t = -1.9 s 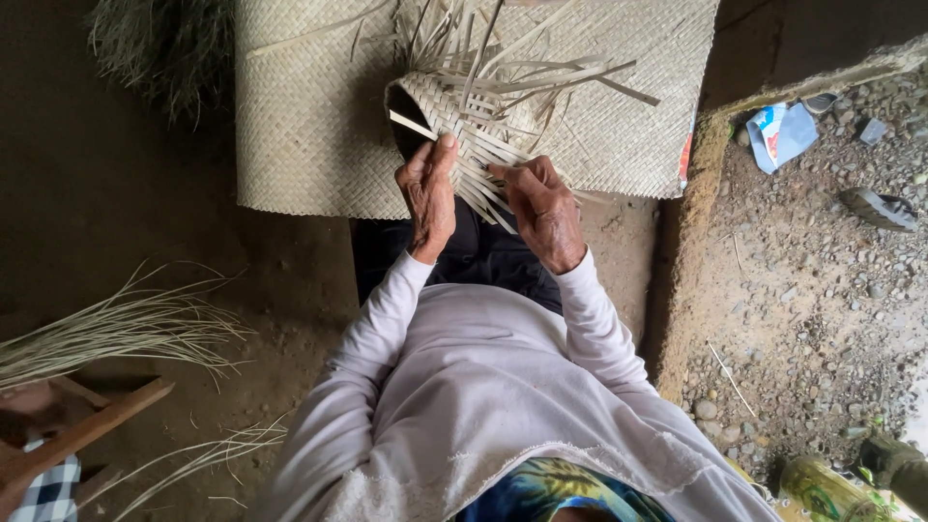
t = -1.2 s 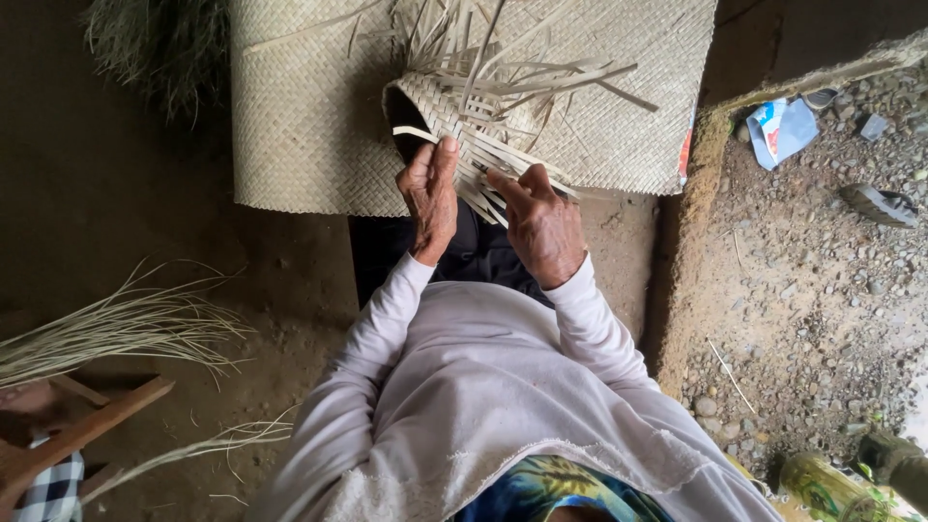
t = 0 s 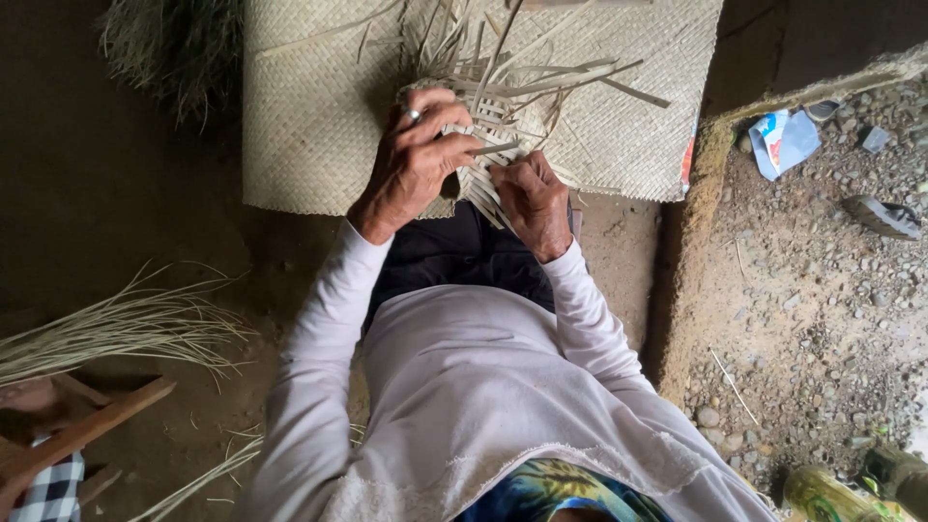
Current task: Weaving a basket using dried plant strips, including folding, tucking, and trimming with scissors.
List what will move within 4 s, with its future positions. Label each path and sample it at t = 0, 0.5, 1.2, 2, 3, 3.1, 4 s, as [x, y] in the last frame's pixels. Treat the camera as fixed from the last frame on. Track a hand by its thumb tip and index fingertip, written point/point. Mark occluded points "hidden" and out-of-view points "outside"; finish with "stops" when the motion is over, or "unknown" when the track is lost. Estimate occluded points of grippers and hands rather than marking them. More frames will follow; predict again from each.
left hand: [481, 155]/[478, 150] [469, 165]/[463, 163] [476, 173]/[470, 163] [472, 170]/[470, 160] [493, 170]/[480, 165] [479, 154]/[471, 145] [481, 162]/[474, 167]

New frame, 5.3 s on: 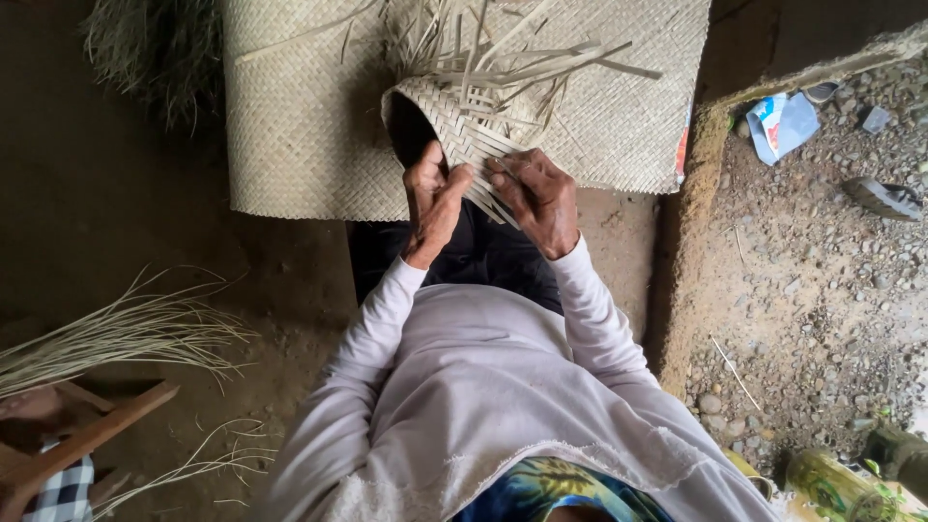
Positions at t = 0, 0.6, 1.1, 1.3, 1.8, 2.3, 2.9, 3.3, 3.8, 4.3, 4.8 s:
left hand: [472, 166]/[468, 166] [468, 167]/[468, 162] [454, 142]/[461, 157] [460, 150]/[460, 144] [452, 149]/[448, 134] [451, 151]/[448, 138] [453, 147]/[457, 142] [457, 148]/[460, 142] [462, 148]/[466, 152] [457, 150]/[472, 141] [467, 176]/[464, 171]
right hand: [493, 177]/[490, 169] [493, 184]/[494, 178] [492, 192]/[500, 178] [510, 179]/[501, 167] [515, 186]/[492, 175] [511, 181]/[496, 187] [503, 183]/[486, 169] [512, 191]/[487, 169] [496, 178]/[488, 176] stops

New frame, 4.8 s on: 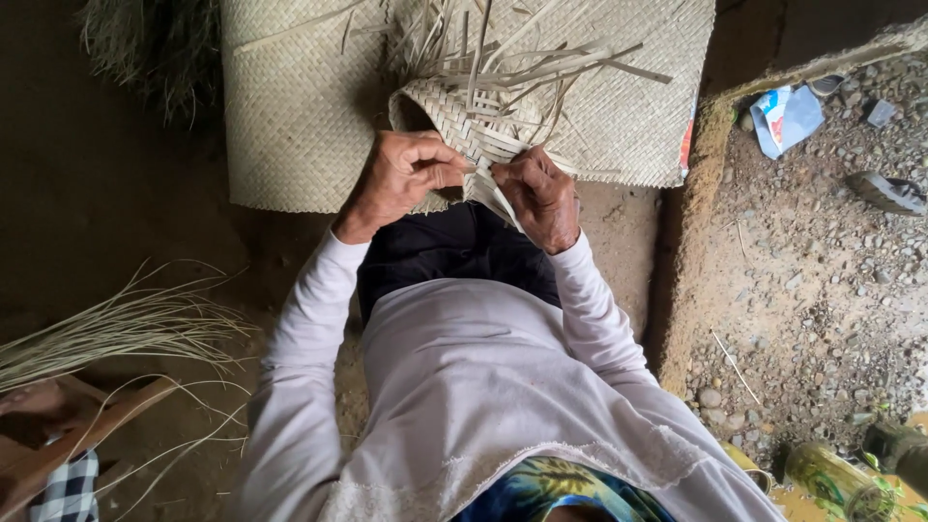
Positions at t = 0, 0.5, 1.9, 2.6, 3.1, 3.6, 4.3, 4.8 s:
left hand: [465, 176]/[463, 170] [465, 161]/[463, 160] [478, 147]/[464, 138] [483, 166]/[469, 158] [471, 162]/[464, 160] [464, 147]/[456, 168] [468, 169]/[468, 163] [466, 140]/[463, 164]
right hand: [496, 175]/[494, 174] [500, 174]/[499, 171] [497, 169]/[502, 175] [486, 174]/[490, 174] [496, 186]/[474, 165] [555, 210]/[533, 185] [504, 172]/[515, 183] [528, 174]/[524, 167]

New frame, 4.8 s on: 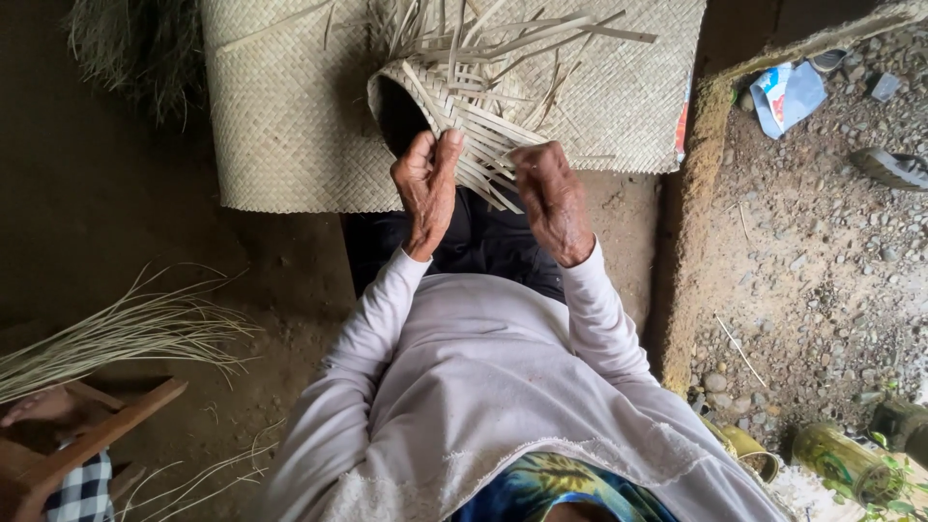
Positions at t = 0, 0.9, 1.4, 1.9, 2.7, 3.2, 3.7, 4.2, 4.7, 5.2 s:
partly woven basket: [445, 106] [445, 107] [443, 110] [452, 109] [467, 115] [456, 110] [456, 112] [456, 109] stops
left hand: [456, 136]/[454, 160] [453, 136]/[454, 154] [452, 134]/[448, 167] [434, 134]/[419, 110] [480, 161]/[459, 171] [464, 162]/[453, 170] [461, 156]/[460, 160] [465, 154]/[461, 155] [482, 156]/[468, 155] [475, 167]/[446, 180]
right hand: [519, 169]/[515, 162] [506, 176]/[485, 169] [493, 175]/[486, 177] [486, 171]/[492, 177] [488, 174]/[498, 178] [489, 172]/[497, 177] [487, 176]/[498, 183] [486, 175]/[499, 182] [484, 171]/[492, 172] [480, 165]/[488, 167]

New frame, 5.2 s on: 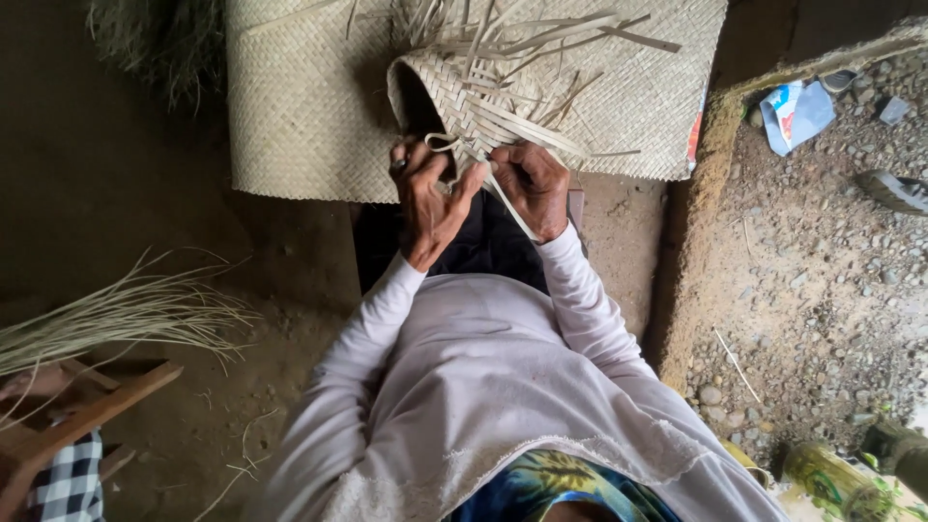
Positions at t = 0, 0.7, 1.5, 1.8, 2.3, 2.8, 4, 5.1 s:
left hand: [486, 163]/[456, 175] [461, 139]/[457, 146] [477, 163]/[472, 156] [481, 153]/[474, 148] [468, 129]/[469, 147] [462, 132]/[466, 144] [451, 134]/[451, 102] [483, 155]/[474, 162]
right hand: [490, 162]/[498, 164] [512, 177]/[488, 147] [504, 173]/[501, 162] [523, 172]/[519, 173] [517, 181]/[501, 166] [513, 182]/[503, 184] [502, 173]/[501, 170] [498, 173]/[506, 174]

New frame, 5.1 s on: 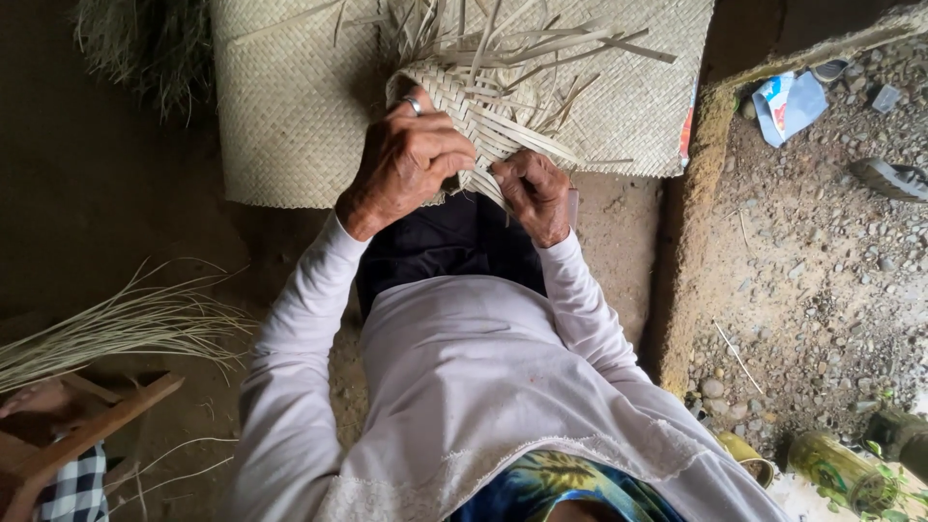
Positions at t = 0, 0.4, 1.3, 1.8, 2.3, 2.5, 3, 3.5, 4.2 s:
left hand: [477, 158]/[468, 164] [477, 165]/[466, 168] [481, 159]/[474, 155] [480, 161]/[472, 167] [478, 152]/[481, 135] [489, 161]/[479, 160] [475, 158]/[459, 129] [499, 168]/[470, 164] [485, 158]/[470, 165]

